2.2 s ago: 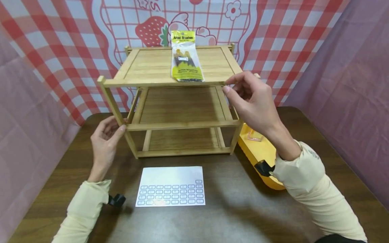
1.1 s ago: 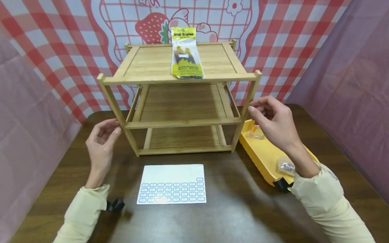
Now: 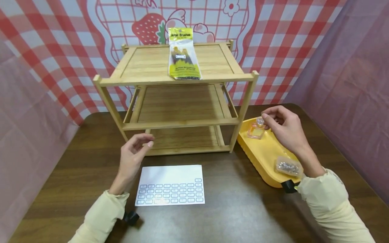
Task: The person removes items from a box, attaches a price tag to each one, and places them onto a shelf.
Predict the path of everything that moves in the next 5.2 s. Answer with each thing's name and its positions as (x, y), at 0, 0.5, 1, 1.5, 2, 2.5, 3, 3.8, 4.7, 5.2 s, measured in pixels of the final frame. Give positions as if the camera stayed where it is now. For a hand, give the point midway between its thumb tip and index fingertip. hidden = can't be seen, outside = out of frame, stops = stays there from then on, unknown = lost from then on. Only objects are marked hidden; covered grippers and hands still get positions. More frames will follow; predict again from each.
left hand: (156, 140) (172, 143) (184, 145) (195, 147) (204, 148) (211, 150) (219, 152) (234, 152) (242, 153) (249, 153)
right hand: (265, 115) (268, 116) (271, 116) (273, 114) (271, 114) (270, 118) (266, 122) (266, 126) stops

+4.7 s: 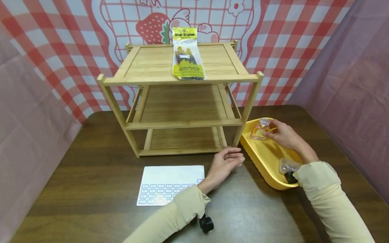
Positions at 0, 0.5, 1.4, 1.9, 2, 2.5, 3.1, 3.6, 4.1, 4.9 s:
left hand: (245, 155) (252, 154) (257, 153) stops

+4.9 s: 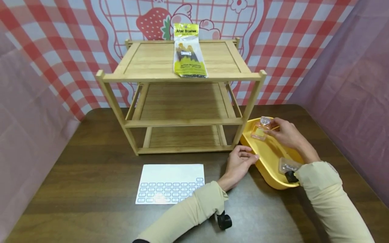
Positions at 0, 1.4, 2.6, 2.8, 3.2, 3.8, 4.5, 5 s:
small pink glass perfume bottle: (261, 129) (264, 124) (263, 129) (262, 130) (260, 135) (252, 140) (245, 144) (239, 148)
left hand: (258, 153) (259, 153) (258, 153) (259, 153) (254, 154) (240, 152) (223, 148) (214, 148)
right hand: (269, 129) (272, 124) (273, 130) (273, 132) (270, 137) (263, 141) (254, 146) (248, 150)

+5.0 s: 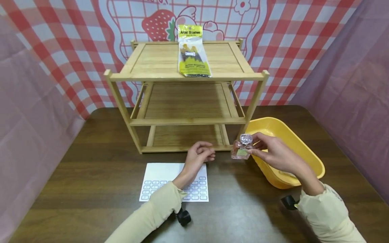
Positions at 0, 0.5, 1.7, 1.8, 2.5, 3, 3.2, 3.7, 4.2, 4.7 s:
small pink glass perfume bottle: (242, 148) (237, 151) (226, 157) stops
left hand: (216, 147) (210, 148) (193, 148) (191, 148) (188, 149) (188, 149) (187, 150) (186, 150) (181, 150) (174, 151)
right hand: (250, 149) (246, 152) (235, 156) (234, 156) (232, 155) (232, 155) (232, 155) (232, 155) (233, 154) (240, 151)

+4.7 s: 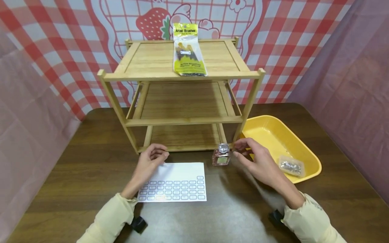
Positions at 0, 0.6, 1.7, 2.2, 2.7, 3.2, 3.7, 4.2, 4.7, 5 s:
left hand: (171, 151) (164, 155) (156, 160) (154, 162) (152, 164) stops
right hand: (238, 150) (227, 162) (207, 169) (204, 167) (205, 164) (205, 166) (204, 166) (203, 168) stops

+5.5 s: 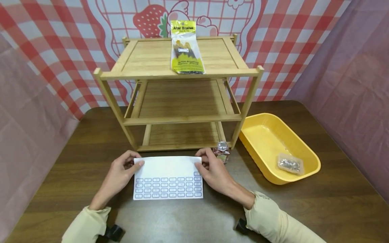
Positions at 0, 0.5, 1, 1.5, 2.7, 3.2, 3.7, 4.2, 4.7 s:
left hand: (147, 159) (146, 157) (150, 155) (162, 155) (191, 156) (191, 154) (191, 153) (193, 156) (194, 157)
right hand: (200, 160) (202, 159) (204, 159) (203, 159) (196, 164) (197, 168) (196, 164) (197, 166) (198, 168)

